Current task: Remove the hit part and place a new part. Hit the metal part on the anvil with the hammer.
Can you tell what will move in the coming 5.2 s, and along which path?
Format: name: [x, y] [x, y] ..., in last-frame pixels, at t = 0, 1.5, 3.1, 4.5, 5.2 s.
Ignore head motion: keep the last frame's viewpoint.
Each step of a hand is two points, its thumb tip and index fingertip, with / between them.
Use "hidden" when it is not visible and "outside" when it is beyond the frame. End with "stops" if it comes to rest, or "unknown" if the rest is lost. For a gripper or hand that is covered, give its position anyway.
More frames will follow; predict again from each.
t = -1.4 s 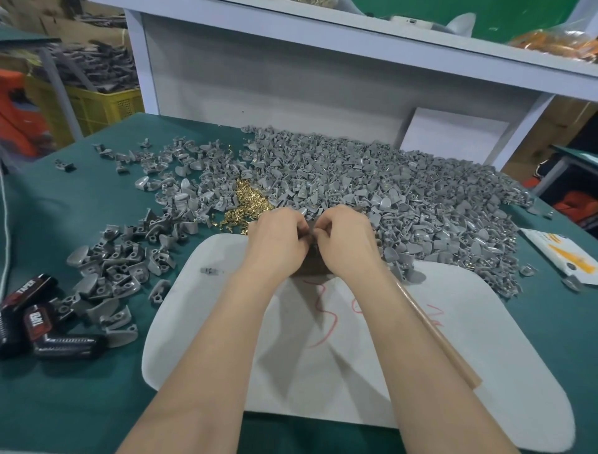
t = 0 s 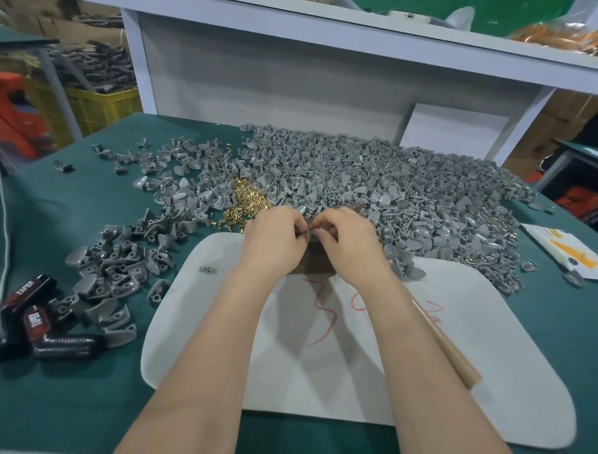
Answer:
wooden-handled hammer: [419, 307] [353, 234] [369, 209] [348, 243] [348, 243]
small gray metal part: hidden hidden hidden [210, 183] [247, 167]
left hand: [306, 231]/[308, 233] [306, 230]/[308, 235] [297, 225]/[301, 230] [210, 184]/[205, 167] [252, 168]/[250, 161]
right hand: [316, 230]/[310, 227] [352, 218]/[352, 210] [369, 230]/[367, 190] [228, 192]/[223, 193] [280, 190]/[270, 187]

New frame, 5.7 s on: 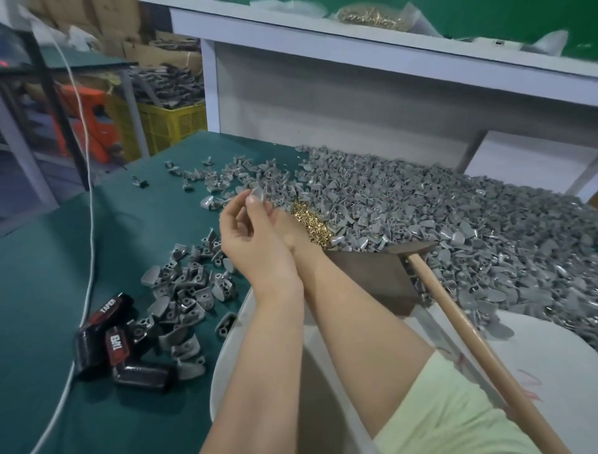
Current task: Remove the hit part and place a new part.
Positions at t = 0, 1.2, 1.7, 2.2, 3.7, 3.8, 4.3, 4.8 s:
small gray metal part: [257, 196] [304, 207] [305, 206] [307, 201] [373, 272] [372, 272] [371, 268] [377, 272]
left hand: [251, 200]/[252, 194] [303, 214]/[299, 199] [304, 214]/[299, 207] [305, 209]/[303, 185] [368, 270]/[371, 272] [369, 270]/[370, 273] [369, 268]/[366, 269] [368, 269]/[368, 275]
right hand: [254, 217]/[256, 232] [307, 230]/[307, 231] [297, 232]/[294, 234] [325, 218]/[326, 216] [377, 268]/[375, 270] [377, 268]/[374, 269] [387, 261]/[378, 260] [390, 261]/[377, 258]

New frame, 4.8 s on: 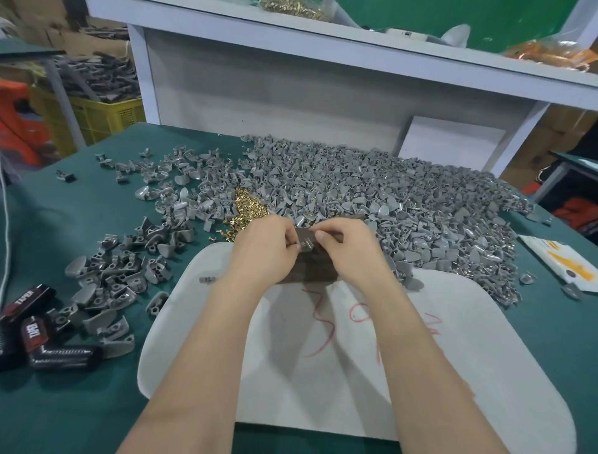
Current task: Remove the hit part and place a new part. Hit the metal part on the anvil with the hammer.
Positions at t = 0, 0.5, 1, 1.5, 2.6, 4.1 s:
wooden-handled hammer: [398, 303] [398, 303] [398, 303] [398, 303] [352, 244] [351, 217]
right hand: [316, 232]/[306, 231] [304, 238]/[302, 240] [309, 240]/[306, 245] [307, 237]/[306, 243] [354, 226]/[356, 232] [359, 238]/[353, 198]

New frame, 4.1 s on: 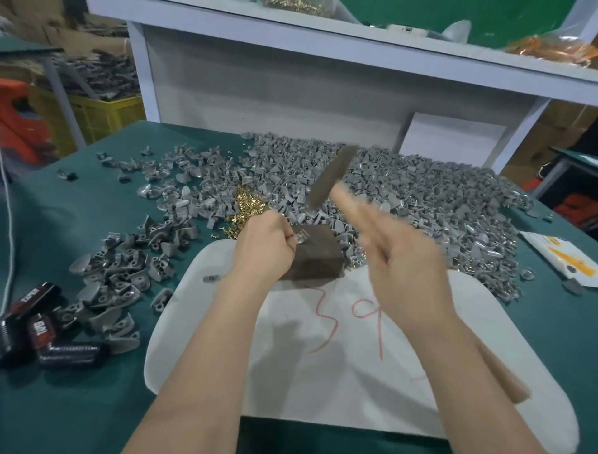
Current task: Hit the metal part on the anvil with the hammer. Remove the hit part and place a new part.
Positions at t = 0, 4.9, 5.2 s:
wooden-handled hammer: [355, 213] hidden [377, 269]
small gray metal part: hidden [279, 195] [242, 186]
left hand: [290, 234]/[292, 240] [271, 197]/[282, 191] [243, 190]/[248, 180]
right hand: [362, 235]/[356, 195] [286, 191]/[280, 190] [270, 196]/[265, 195]

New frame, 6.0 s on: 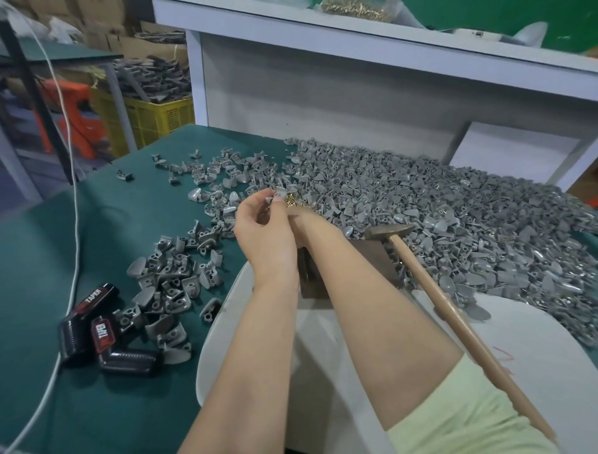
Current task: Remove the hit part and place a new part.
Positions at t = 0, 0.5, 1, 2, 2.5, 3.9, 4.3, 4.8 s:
small gray metal part: [278, 195] [280, 194] [363, 238] [370, 258] [363, 257] stops
left hand: [277, 200]/[275, 189] [277, 202]/[277, 188] [357, 241]/[363, 236] [365, 236]/[369, 238] [356, 255]/[359, 254] [354, 250]/[356, 253] stops
right hand: [275, 229]/[273, 225] [273, 232]/[271, 229] [381, 230]/[370, 226] [381, 240]/[381, 241] [371, 251]/[369, 250] [363, 249]/[359, 249] stops

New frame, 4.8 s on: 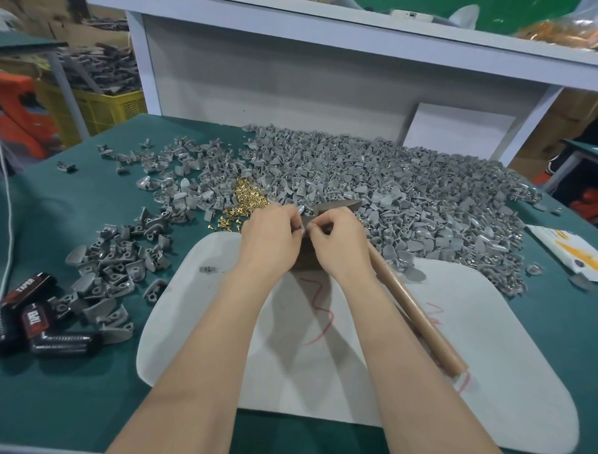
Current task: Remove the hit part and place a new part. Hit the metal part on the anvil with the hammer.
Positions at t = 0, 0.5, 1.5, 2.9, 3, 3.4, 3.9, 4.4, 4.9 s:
wooden-handled hammer: [397, 288] [397, 288] [397, 288] [337, 215] [351, 229] [364, 205] [354, 201] [341, 227] [360, 207]
right hand: [312, 222]/[309, 227] [314, 224]/[310, 227] [313, 224]/[309, 222] [330, 211]/[328, 208] [348, 219]/[359, 228] [362, 220]/[366, 218] [357, 217]/[339, 168] [347, 241]/[327, 196] [359, 218]/[356, 190]

